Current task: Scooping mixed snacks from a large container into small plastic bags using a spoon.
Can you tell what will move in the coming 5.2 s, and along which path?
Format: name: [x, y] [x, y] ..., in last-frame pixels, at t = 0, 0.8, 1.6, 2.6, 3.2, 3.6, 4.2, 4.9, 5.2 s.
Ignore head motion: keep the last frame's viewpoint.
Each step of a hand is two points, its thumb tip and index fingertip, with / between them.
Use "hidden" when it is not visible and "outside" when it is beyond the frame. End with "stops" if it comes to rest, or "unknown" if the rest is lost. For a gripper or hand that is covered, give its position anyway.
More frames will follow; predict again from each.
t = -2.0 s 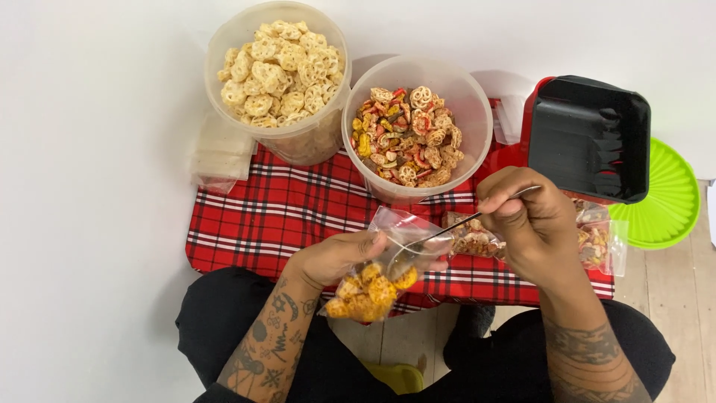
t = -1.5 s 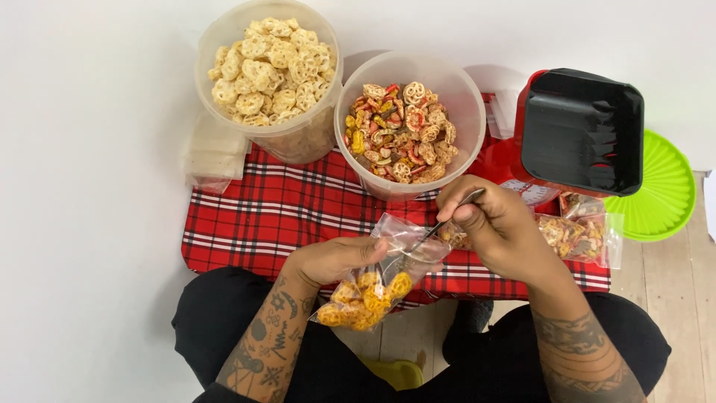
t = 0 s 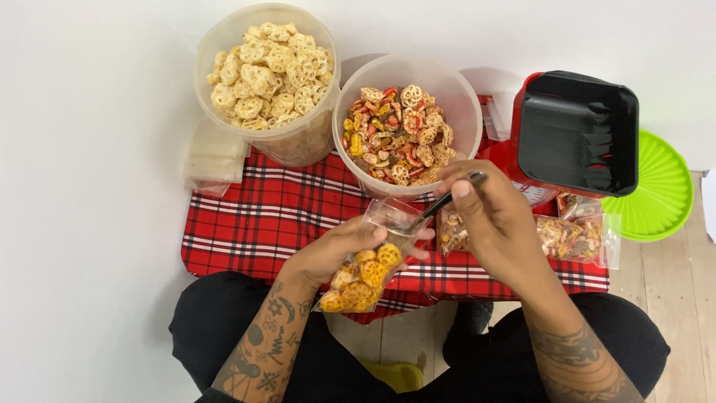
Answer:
small clear bag of yellow wheel snacks: [373, 261] [398, 232] [394, 224] [393, 232] [365, 213] [292, 178] [287, 175] [298, 173] [301, 170]
metal spoon: [436, 206] [471, 186] [455, 207] [437, 223] [529, 171] [456, 148] [417, 185] [454, 148] [428, 178]
left hand: [391, 232]/[423, 225] [410, 284]/[419, 210] [401, 256]/[408, 213] [407, 265]/[420, 227] [382, 243]/[390, 206] [315, 190]/[301, 154] [313, 183]/[292, 142] [243, 177]/[284, 131] [239, 177]/[292, 125]
right hand: [462, 182]/[441, 189] [488, 167]/[468, 180] [465, 205]/[447, 209] [443, 222]/[428, 220] [583, 179]/[564, 166] [471, 156]/[470, 144] [423, 186]/[413, 181] [455, 157]/[448, 149] [434, 178]/[424, 176]

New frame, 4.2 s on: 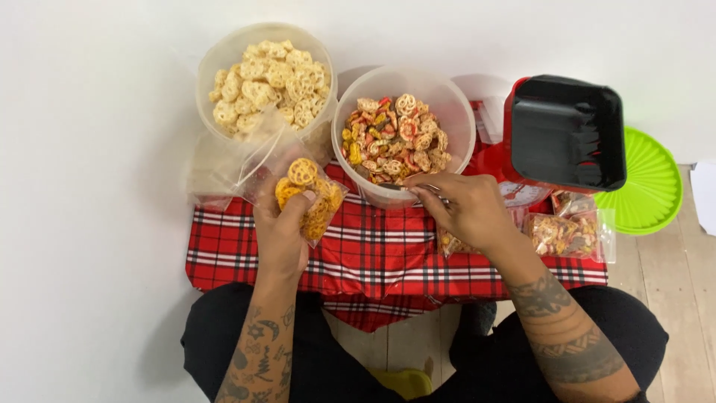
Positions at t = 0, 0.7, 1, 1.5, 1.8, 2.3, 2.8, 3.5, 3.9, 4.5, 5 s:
small clear bag of yellow wheel snacks: [291, 185] [299, 184] [301, 182] [315, 181] [320, 187] [331, 196] [335, 191] [337, 189] [343, 197] [369, 203] [370, 201]
metal spoon: [416, 189] [449, 153] [426, 183] [449, 150] [441, 164] [434, 167] [416, 170] [411, 170] [459, 151] [416, 188] [423, 200]
left hand: [316, 192]/[294, 154] [250, 188]/[287, 143] [247, 188]/[294, 137] [279, 191]/[340, 147] [298, 194]/[274, 143] [318, 191]/[341, 171] [341, 182]/[346, 160] [363, 188]/[346, 151] [368, 215]/[336, 169] [380, 220]/[356, 168] [377, 221]/[361, 163]
right hand: [422, 190]/[412, 186] [451, 160]/[444, 153] [432, 182]/[423, 180] [450, 160]/[451, 153] [450, 163]/[447, 158] [455, 158]/[449, 152] [436, 169]/[430, 159] [433, 170]/[420, 162] [494, 139]/[482, 133] [435, 191]/[427, 182] [436, 193]/[421, 198]

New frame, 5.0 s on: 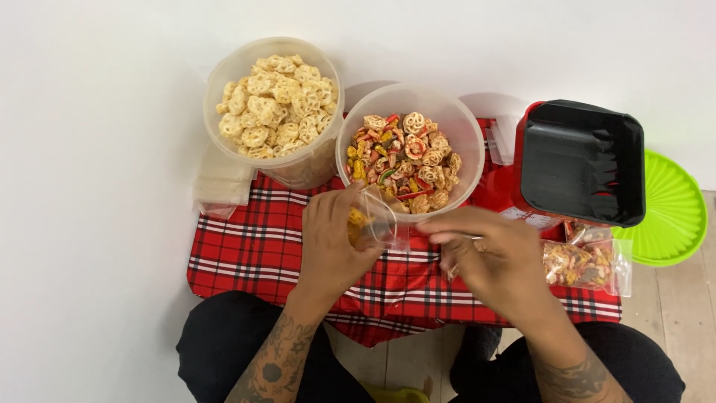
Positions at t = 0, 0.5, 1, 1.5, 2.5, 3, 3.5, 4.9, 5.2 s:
small clear bag of yellow wheel snacks: [371, 221] [371, 223] [351, 216] [337, 212] [632, 227] [635, 139] [622, 167] [625, 166] [620, 159]
metal spoon: [423, 229] [444, 206] [474, 183] [438, 196] stops
left hand: [377, 242]/[363, 183] [382, 245]/[362, 185] [382, 229]/[356, 198] [376, 220]/[334, 178] outside/[642, 144] outside/[600, 90] [652, 120]/[571, 104] [668, 109]/[575, 106] [695, 119]/[586, 102]
right hand: [436, 225]/[420, 228] [477, 207]/[459, 204] [517, 188]/[500, 184] [456, 211]/[441, 200] [714, 193]/[694, 180] [651, 173]/[667, 157] [701, 162]/[705, 148] [648, 167]/[645, 137] [660, 164]/[664, 131]

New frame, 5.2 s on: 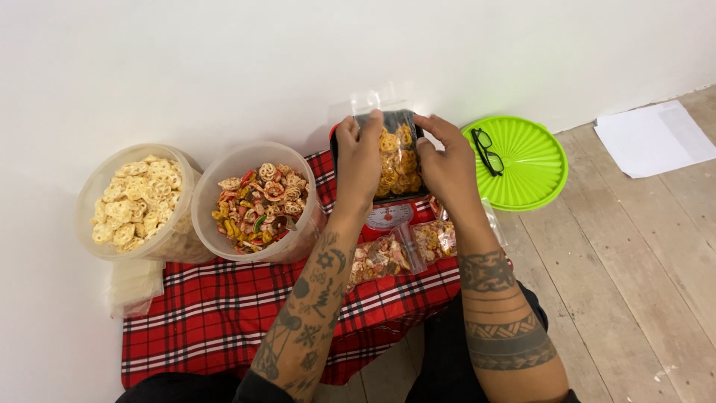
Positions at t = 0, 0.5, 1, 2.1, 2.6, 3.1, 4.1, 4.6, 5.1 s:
small clear bag of yellow wheel snacks: [393, 148] [303, 177] [174, 301] [221, 291] [222, 283] [194, 287] [208, 283] stops
metal spoon: [290, 224] [290, 224] [290, 224] [271, 244] [271, 211] [255, 232] [261, 193] [270, 207] [253, 222]
left hand: [379, 110]/[349, 116] [340, 208]/[249, 121] [176, 298]/[185, 243] [222, 273]/[195, 266] [225, 265]/[198, 257] [195, 264]/[168, 260] [212, 266]/[186, 256] [207, 268]/[185, 258] [203, 268]/[183, 256]
right hand: [424, 140]/[417, 115] [372, 193]/[358, 172] [306, 270]/[290, 222] [271, 240]/[263, 240] [275, 209]/[267, 210] [264, 238]/[246, 238] [271, 213]/[259, 213] [277, 209]/[263, 213] [256, 226]/[253, 224]

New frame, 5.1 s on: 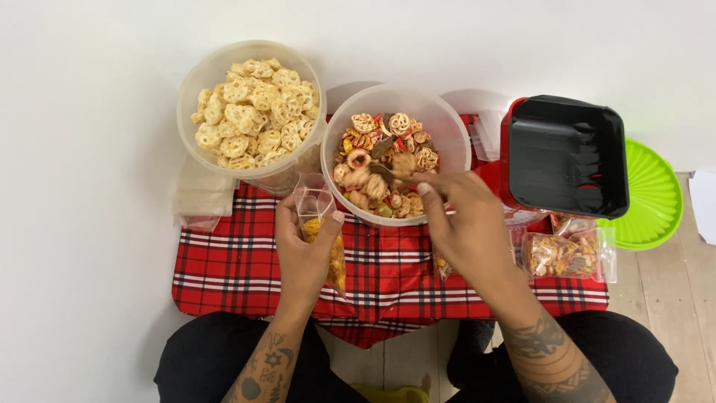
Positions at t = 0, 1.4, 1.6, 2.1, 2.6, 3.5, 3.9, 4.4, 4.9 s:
metal spoon: [403, 179] [419, 188] [424, 173] [419, 193] [430, 190] [392, 121] [426, 169] [425, 134] [423, 155]
right hand: [419, 188]/[412, 184] [439, 183]/[424, 184] [457, 171]/[443, 170] [439, 190]/[420, 187] [449, 184]/[451, 185] [406, 109]/[398, 110] [435, 170]/[432, 169] [435, 134]/[433, 130] [425, 157]/[418, 151]

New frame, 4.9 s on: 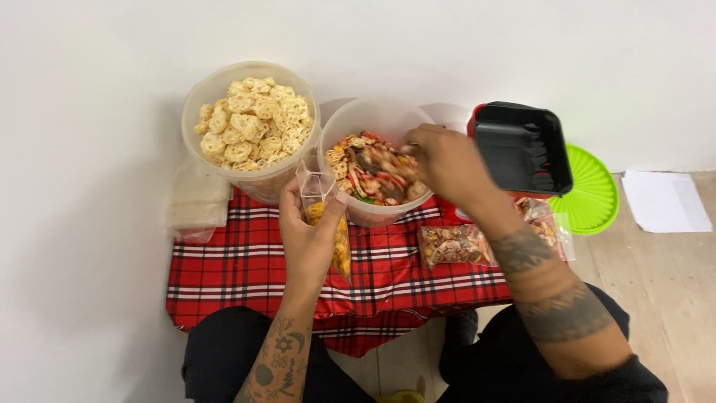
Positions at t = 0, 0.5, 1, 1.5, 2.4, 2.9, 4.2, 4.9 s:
metal spoon: [407, 150] [369, 122] [390, 140] [431, 160] [417, 150] [355, 130] [350, 138] [421, 138]
left hand: [347, 200]/[312, 177] [348, 200]/[311, 177] [346, 199]/[310, 176] [350, 217]/[314, 188] [343, 199]/[314, 178] [347, 203]/[318, 182] [357, 202]/[324, 175] [355, 207]/[319, 179]
right hand: [410, 152]/[403, 148] [380, 114]/[369, 114] [383, 126]/[379, 130] [445, 160]/[431, 163] [431, 160]/[424, 152] [366, 119]/[356, 126] [349, 128]/[356, 138] [433, 140]/[421, 134]

